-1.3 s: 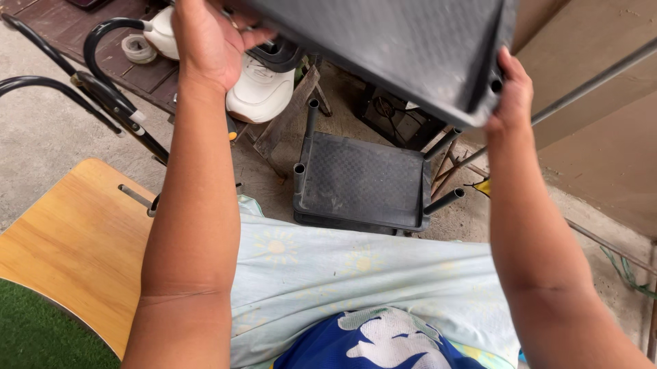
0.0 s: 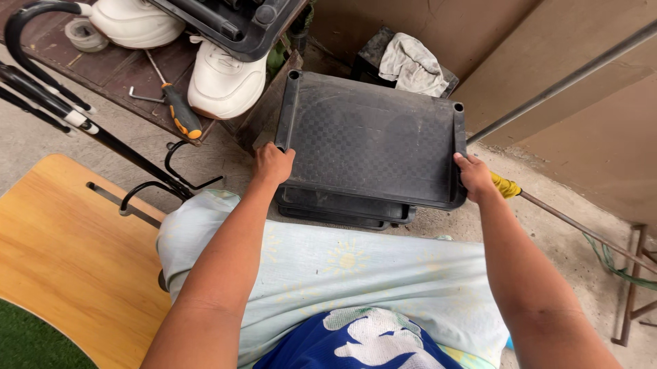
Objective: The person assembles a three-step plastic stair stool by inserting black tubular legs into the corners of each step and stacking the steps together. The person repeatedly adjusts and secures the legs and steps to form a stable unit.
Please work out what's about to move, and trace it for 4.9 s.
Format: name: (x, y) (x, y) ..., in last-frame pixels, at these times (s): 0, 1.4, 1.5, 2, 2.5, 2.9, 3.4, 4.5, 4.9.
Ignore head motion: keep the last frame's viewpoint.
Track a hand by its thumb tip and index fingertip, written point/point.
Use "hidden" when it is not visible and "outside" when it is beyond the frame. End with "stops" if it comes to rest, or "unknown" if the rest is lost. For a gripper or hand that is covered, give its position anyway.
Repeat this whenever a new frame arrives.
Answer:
black plastic tray with open corner holes: (372, 140) (365, 138) (365, 137) (361, 135) (361, 136) (361, 138) (364, 146) (365, 152) (367, 152)
left hand: (291, 151)/(272, 150) (287, 142)/(280, 157) (288, 141)/(280, 156) (289, 142)/(280, 155) (287, 141)/(280, 155) (287, 140)/(277, 154) (289, 87)/(274, 94) (299, 73)/(287, 88) (301, 76)/(282, 91)
right hand: (457, 154)/(451, 155) (454, 155)/(450, 168) (454, 155)/(450, 167) (449, 151)/(451, 169) (452, 154)/(438, 163) (456, 156)/(449, 171) (458, 127)/(466, 127) (452, 98)/(461, 107) (446, 91)/(471, 79)

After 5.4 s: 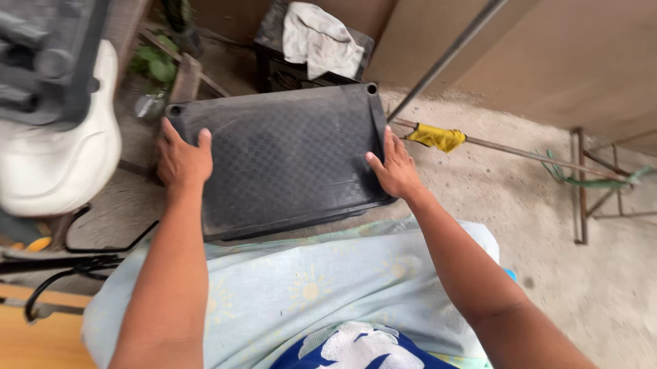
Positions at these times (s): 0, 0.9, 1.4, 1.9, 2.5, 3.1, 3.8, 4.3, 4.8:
black tubular leg: hidden outside outside (176, 59) (139, 181) (135, 199) (138, 203) (103, 217) (97, 210)
left hand: (206, 135)/(162, 124) (196, 173)/(171, 161) (196, 186)/(191, 174) (172, 191)/(155, 166) (165, 196)/(141, 177) (177, 198)/(157, 189) (186, 202)/(162, 191) (144, 188)/(116, 165) (142, 185)/(121, 163)
right hand: (372, 157)/(394, 128) (121, 79)/(99, 35) (30, 10)/outside (184, 137)/(186, 121) (171, 193)/(163, 140) (112, 142)/(125, 155) (118, 177)/(125, 184) outside outside

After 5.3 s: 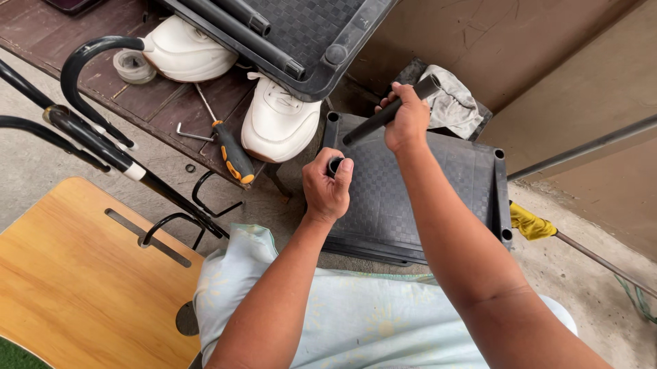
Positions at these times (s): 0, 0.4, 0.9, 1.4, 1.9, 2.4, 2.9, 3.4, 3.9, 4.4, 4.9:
black tubular leg: (390, 111) (361, 90) (350, 87) (346, 88) stops
black tubular leg: (249, 37) (249, 37) (249, 37) (249, 37) (249, 37) (249, 37) (232, 13) (389, 112) (519, 227) (546, 218) (559, 211)
left hand: (351, 157)/(345, 168) (350, 155)/(350, 167) (351, 152)/(350, 165) (349, 155)/(348, 164) (349, 152)/(348, 164) (347, 153)/(344, 156) (351, 152)/(344, 141) (390, 195)/(358, 151) (563, 232)/(556, 207) (593, 231)/(585, 207) (595, 225)/(583, 198)
right hand: (396, 84)/(402, 89) (354, 85)/(358, 80) (337, 86)/(336, 85) (366, 52)/(357, 45) (363, 48)/(347, 65) (321, 29)/(329, 21) (257, 55)/(283, 37) (398, 168)/(396, 150) (475, 233)/(480, 216) (492, 238)/(500, 226) (496, 239)/(505, 227)

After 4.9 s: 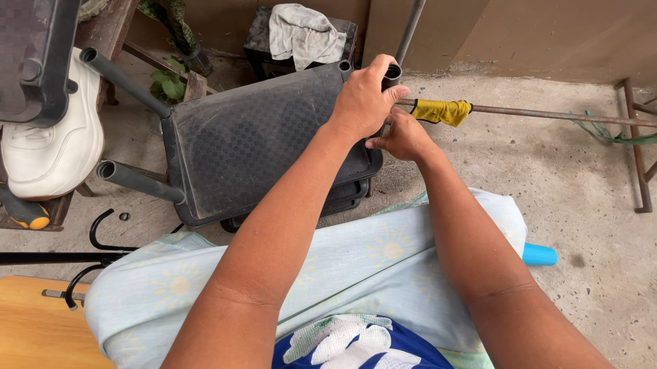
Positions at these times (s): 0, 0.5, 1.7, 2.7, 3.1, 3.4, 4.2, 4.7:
black tubular leg: (387, 94) (386, 102) (375, 115) stops
black tubular leg with collar: outside outside outside (139, 46) outside (346, 23) (359, 43) hidden
left hand: (412, 92)/(395, 70) (408, 108)/(391, 95) (137, 122)/(145, 127) (132, 84)/(126, 61) (319, 22)/(305, 11) (358, 43)/(347, 24) outside outside
right hand: (369, 148)/(378, 132) (417, 77)/(415, 42) outside (194, 77)/(189, 81) (355, 52)/(351, 34) (392, 50)/(391, 39) (349, 49)/(355, 37) (353, 57)/(355, 53)

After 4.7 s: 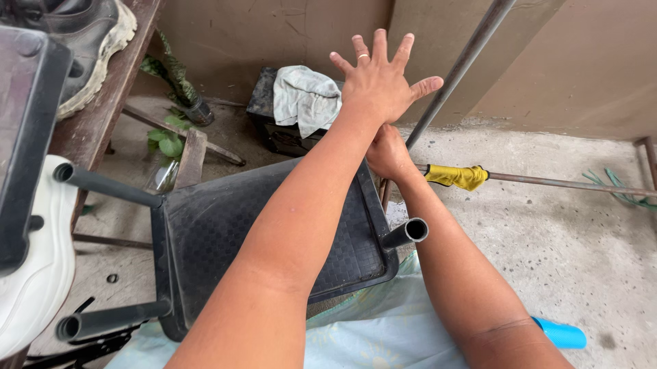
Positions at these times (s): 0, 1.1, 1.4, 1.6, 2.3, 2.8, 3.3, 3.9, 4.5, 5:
black plastic tray with capped corners: (18, 138) outside outside outside outside (230, 126) (252, 79) (247, 90) (244, 115) (253, 131)
left hand: (446, 88)/(413, 37) outside outside outside outside outside outside outside outside (17, 229)/(51, 236)
right hand: (361, 138)/(363, 132) (52, 192)/(72, 187) (20, 173)/(65, 170) outside/(23, 151) (157, 101)/(128, 77) (439, 112)/(397, 104) (504, 3)/(427, 48) (464, 8)/(397, 47) (466, 84)/(390, 102) (440, 139)/(423, 131)

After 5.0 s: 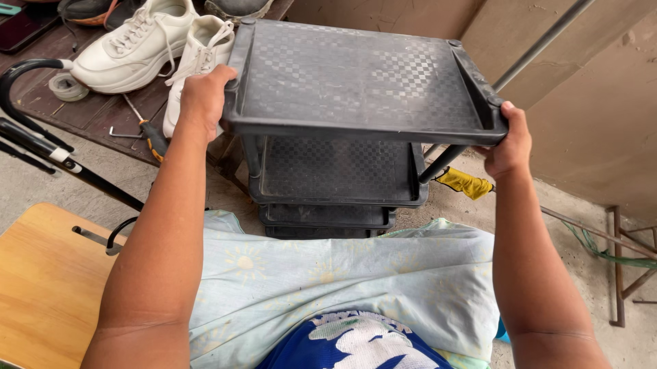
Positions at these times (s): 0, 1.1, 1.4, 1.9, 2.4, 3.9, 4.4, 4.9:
black plastic tray with capped corners: (361, 82) (354, 102) (356, 96) (355, 100) (319, 105) (275, 126) (302, 115) (303, 124)
left hand: (232, 68)/(234, 86) (237, 104)/(235, 129) (238, 98)/(258, 106) (222, 124)/(253, 125) (240, 148)/(237, 132) (262, 154)/(261, 150) (261, 161)/(256, 151) (251, 175)/(248, 154)
right hand: (511, 105)/(493, 106) (465, 123)/(473, 122) (472, 115)/(472, 107) (477, 115)/(472, 112) (363, 122)/(370, 90) (165, 107)/(167, 56) (196, 101)/(207, 50) (229, 46)/outside

